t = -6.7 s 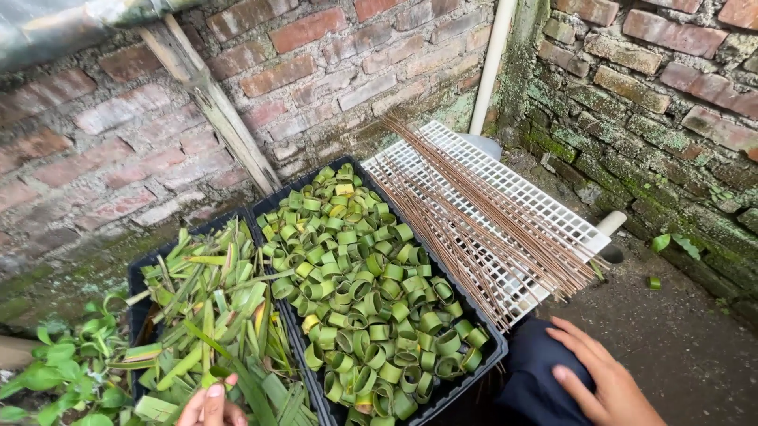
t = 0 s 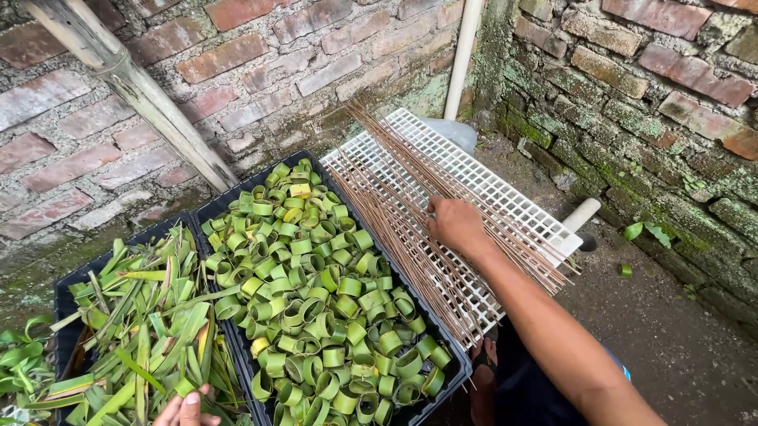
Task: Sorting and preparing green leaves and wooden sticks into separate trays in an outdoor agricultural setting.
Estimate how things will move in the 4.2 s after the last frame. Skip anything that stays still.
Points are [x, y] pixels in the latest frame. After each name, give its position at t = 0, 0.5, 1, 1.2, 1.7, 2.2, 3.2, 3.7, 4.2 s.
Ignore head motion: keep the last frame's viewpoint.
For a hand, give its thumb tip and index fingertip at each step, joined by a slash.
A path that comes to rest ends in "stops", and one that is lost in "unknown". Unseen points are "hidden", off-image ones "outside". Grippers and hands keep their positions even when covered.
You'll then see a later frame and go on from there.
right hand: [434, 221]/[433, 222] [443, 213]/[443, 221] [451, 211]/[450, 217] [452, 211]/[449, 219] [450, 199]/[451, 208] [457, 203]/[453, 201] [393, 247]/[413, 251] [411, 231]/[417, 242] [395, 247]/[409, 254]

